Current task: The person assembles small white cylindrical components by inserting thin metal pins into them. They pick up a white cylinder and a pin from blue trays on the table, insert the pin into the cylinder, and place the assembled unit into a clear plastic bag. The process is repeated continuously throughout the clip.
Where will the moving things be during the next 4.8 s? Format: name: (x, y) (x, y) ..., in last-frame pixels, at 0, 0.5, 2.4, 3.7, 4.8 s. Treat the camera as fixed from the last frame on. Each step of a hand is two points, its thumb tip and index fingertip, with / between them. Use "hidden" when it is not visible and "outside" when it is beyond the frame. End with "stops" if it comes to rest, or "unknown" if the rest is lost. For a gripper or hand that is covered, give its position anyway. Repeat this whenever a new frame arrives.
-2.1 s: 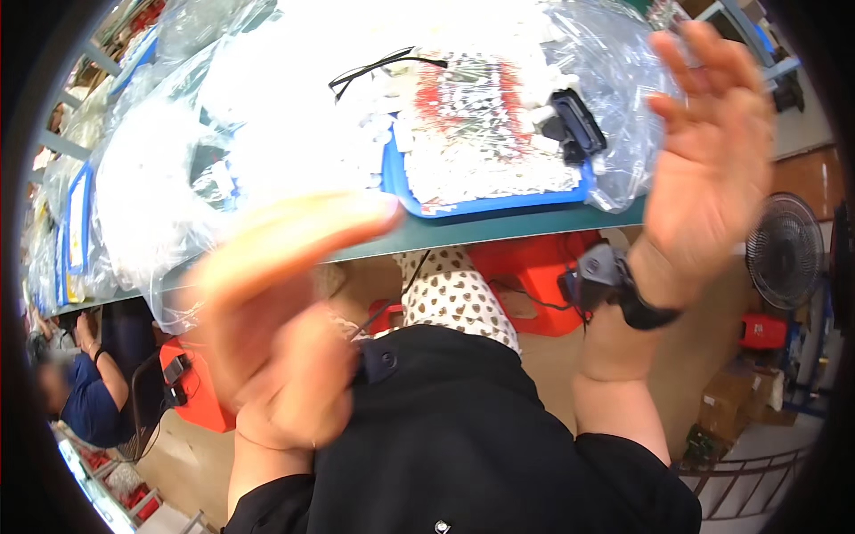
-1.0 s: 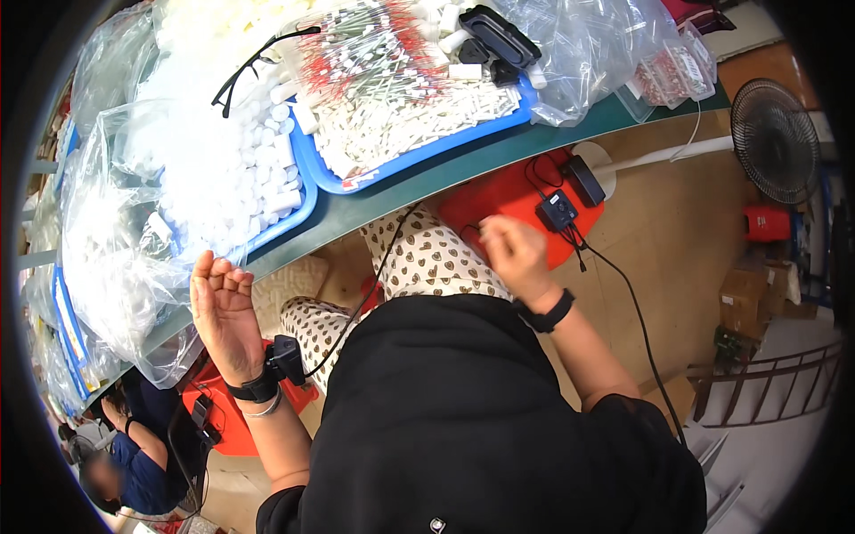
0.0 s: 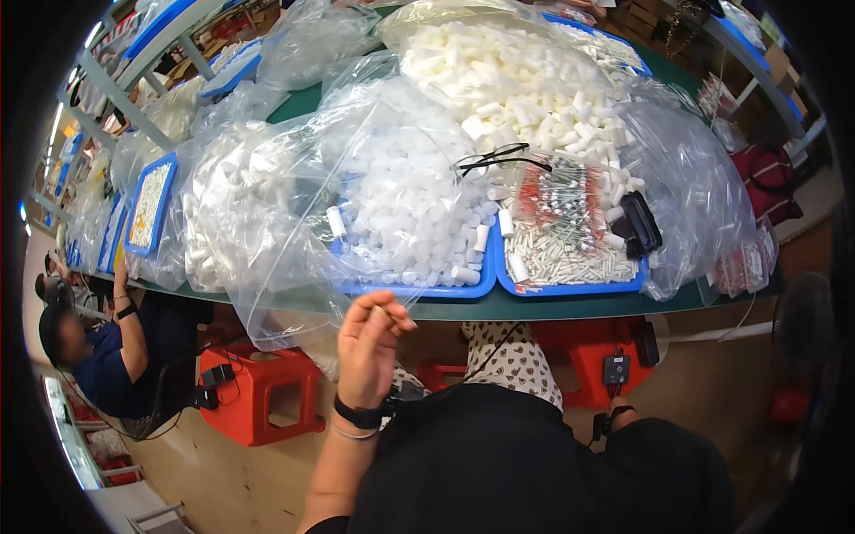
black-framed eyeglasses: (500, 159) (500, 159) (500, 159) (507, 256) (583, 402)
left hand: (377, 312)/(387, 292) (347, 288)/(363, 264) (260, 469)/(315, 144) (494, 266)/(498, 233) (397, 512)/(465, 479)
right hand: (607, 409)/(611, 406) (630, 381)/(625, 388) (737, 308)/(735, 274) (527, 276)/(524, 258) (686, 470)/(685, 456)

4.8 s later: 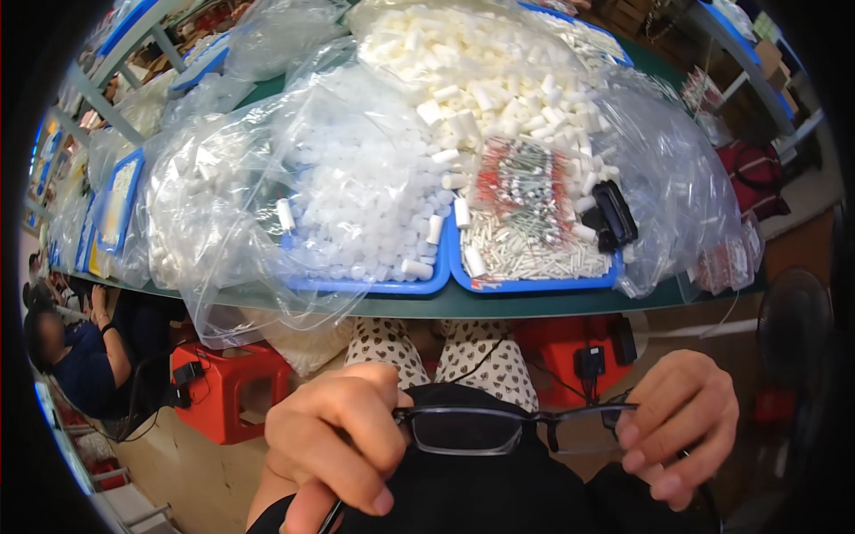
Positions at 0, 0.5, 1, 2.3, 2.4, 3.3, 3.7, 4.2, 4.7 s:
large clear plastic bag of white parts: (234, 214) (234, 214) (234, 214) (247, 194) (242, 196) (206, 199) (219, 196) (218, 212) (218, 216)

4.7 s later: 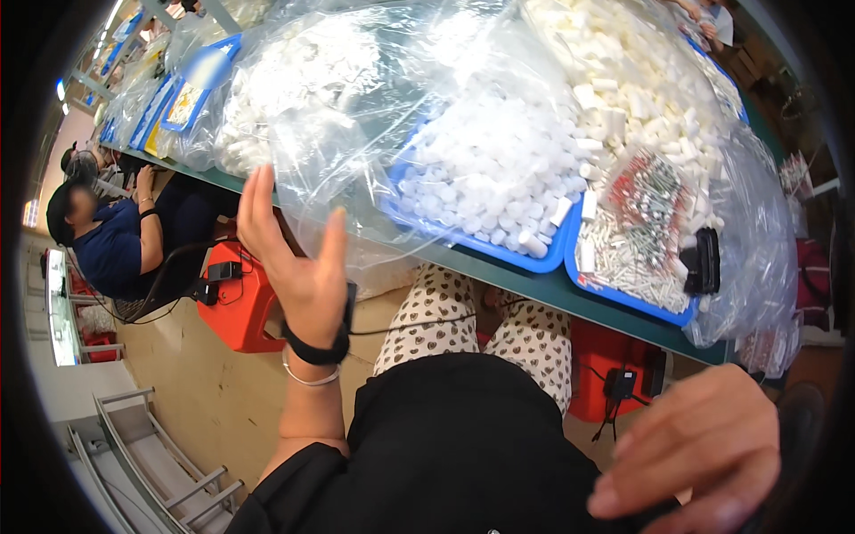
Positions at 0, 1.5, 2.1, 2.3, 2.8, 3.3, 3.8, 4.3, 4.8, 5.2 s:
large clear plastic bag of white parts: (334, 120) (350, 127) stops
translucent round plastic cap: hidden hidden hidden hidden hidden (527, 221) (546, 281) (548, 283) (558, 292) (563, 296)
thin metal pin with white and red tip: hidden hidden hidden hidden (642, 235) (625, 264) (580, 294) (575, 298) stops
left hand: (334, 213)/(273, 168) (448, 346)/(454, 313) (511, 221)/(522, 195) (506, 214)/(517, 186) (504, 209)/(511, 190) (529, 223)/(535, 208) (536, 269)/(555, 264) (542, 277)/(556, 267) (551, 285)/(569, 286) (557, 291)/(573, 293)
right hand: outside (648, 313)/(651, 292) (640, 258)/(639, 249) (628, 252)/(624, 241) (637, 242)/(642, 230) (629, 278)/(630, 268) (596, 306)/(601, 298) (592, 310)/(596, 303) (575, 307)/(569, 307) (575, 308)/(568, 308)

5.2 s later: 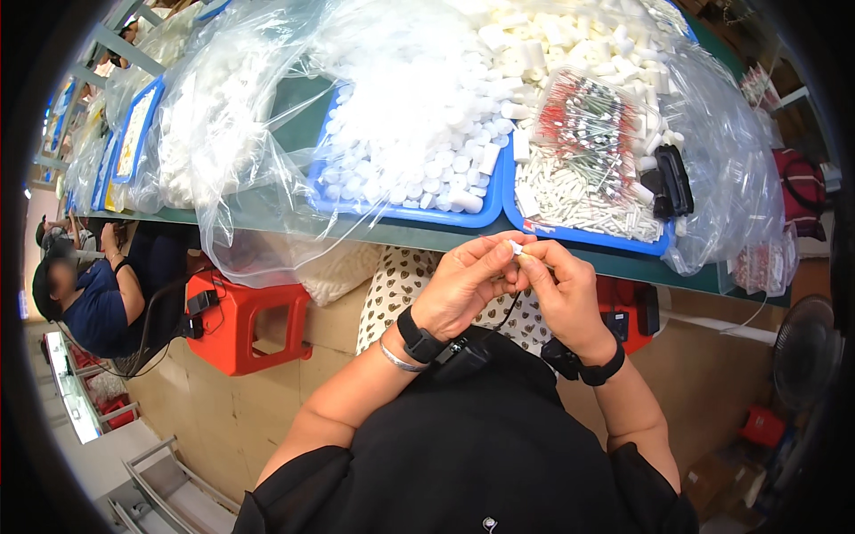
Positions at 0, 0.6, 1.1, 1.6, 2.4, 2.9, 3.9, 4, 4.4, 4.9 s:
translucent round plastic cap: (512, 248) (478, 218) (475, 205) (468, 199) (477, 198) (480, 204) (485, 217) (465, 206) (455, 205) (509, 215)
thin metal pin with white and red tip: (521, 251) (511, 231) (505, 214) (498, 207) (505, 207) (510, 214) (502, 227) (494, 220) (484, 218) (528, 232)
thin white plastic sleeve: hidden hidden hidden hidden (532, 219) (532, 218) (506, 231) (502, 224) (492, 220) (533, 237)
left hand: (502, 244)/(524, 243) (469, 215)/(486, 206) (460, 202)/(476, 194) (456, 197)/(471, 190) (464, 197)/(479, 187) (467, 201)/(482, 191) (475, 214)/(486, 200) (454, 205)/(465, 191) (442, 203)/(460, 194) (501, 212)/(516, 198)
right hand: (527, 258)/(520, 260) (556, 197)/(563, 197) (560, 194)/(566, 195) (554, 196)/(560, 195) (543, 221)/(546, 212) (541, 226)/(542, 216) (507, 232)/(507, 227) (525, 211)/(525, 206) (523, 206)/(535, 187) (544, 212)/(532, 199)

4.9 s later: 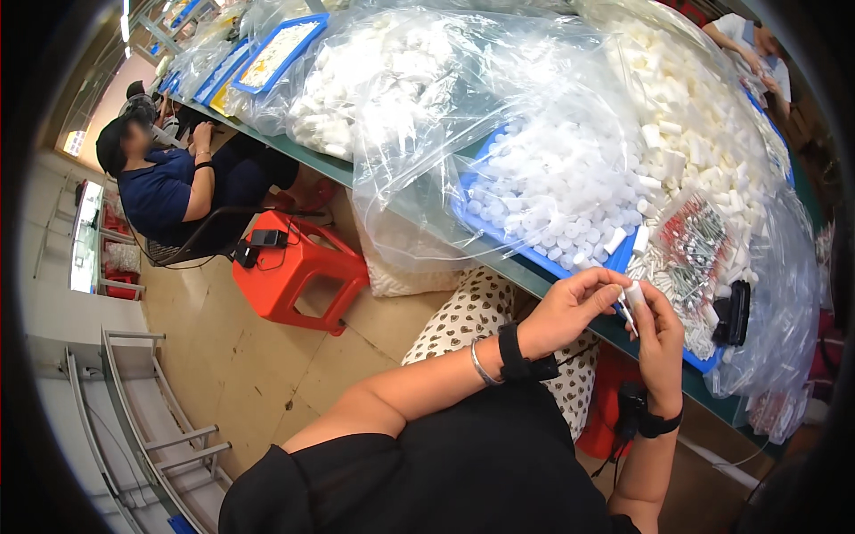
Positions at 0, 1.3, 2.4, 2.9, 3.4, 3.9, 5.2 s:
oblong black plastic cover: (736, 312) (736, 312) (738, 316) (658, 350) (648, 362) (645, 354) (643, 356)
small black plastic cap: (721, 307) (721, 307) (721, 307) (721, 307) (721, 306) (739, 312) (630, 335)
thin metal pin with white and red tip: (627, 314) hidden (589, 348) hidden hidden hidden hidden
white plastic cylinder: (636, 295) (608, 336) (591, 325) (614, 345) (603, 366) (598, 359) (595, 357)
left hand: (615, 289)/(627, 282) (598, 313)/(606, 316) (602, 299)/(606, 302) (636, 355)/(636, 322) (640, 348)/(648, 334) (633, 337)/(644, 328) (622, 327)/(644, 328)
right hand: (641, 302)/(635, 287) (619, 332)/(614, 331) (748, 338)/(753, 328) (670, 366)/(673, 352) (719, 317)/(729, 317) (732, 316)/(735, 313) (728, 331)/(732, 319)

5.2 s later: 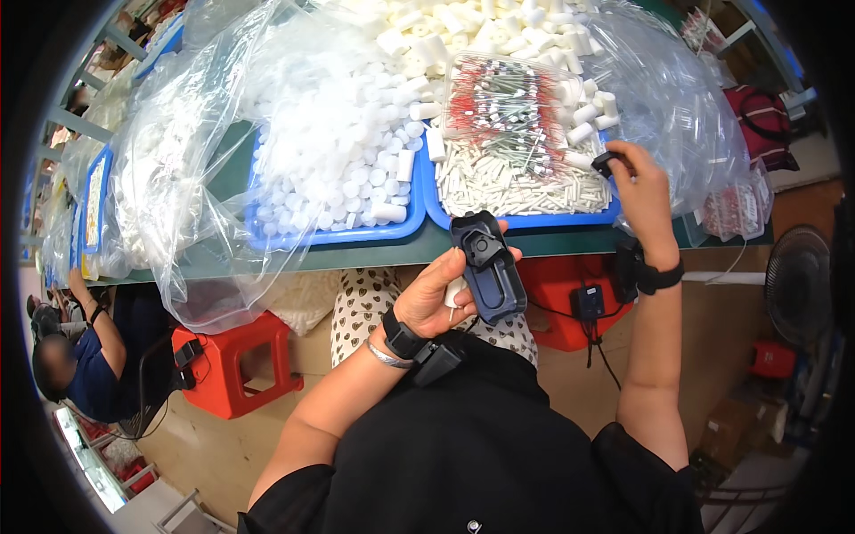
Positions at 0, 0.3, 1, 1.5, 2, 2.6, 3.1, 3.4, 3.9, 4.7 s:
oblong black plastic cover: (489, 267) (491, 262) (545, 289) (623, 288) (620, 305) (611, 300) stops
small black plastic cap: (481, 246) (485, 241) (506, 280) hidden hidden hidden hidden hidden hidden hidden
small black plastic cap: (605, 164) (501, 275) (523, 309) hidden hidden hidden hidden hidden hidden hidden
thin metal pin with white and red tip: hidden hidden hidden hidden hidden hidden hidden hidden (399, 237) (412, 253)
white plastic cylinder: (454, 291) (460, 288) (460, 288) (458, 286) (464, 285) (462, 297) (444, 276) (421, 259) (369, 242) (383, 252)
left hand: (456, 247)/(500, 226) (462, 245)/(499, 224) (495, 291)/(488, 247) (483, 281)/(494, 278) (489, 279)/(499, 276) (475, 255)/(491, 255) (431, 233)/(451, 205) (393, 237)/(420, 203) (368, 236)/(378, 225) (374, 237)/(391, 238)
right hand: (612, 166)/(608, 152) (526, 267)/(517, 248) (507, 324)/(534, 267) (600, 297)/(624, 277) (602, 320)/(623, 302) (639, 303)/(648, 301) (484, 298)/(494, 263) (435, 275)/(430, 248) (488, 195)/(490, 170) (613, 145)/(614, 137)

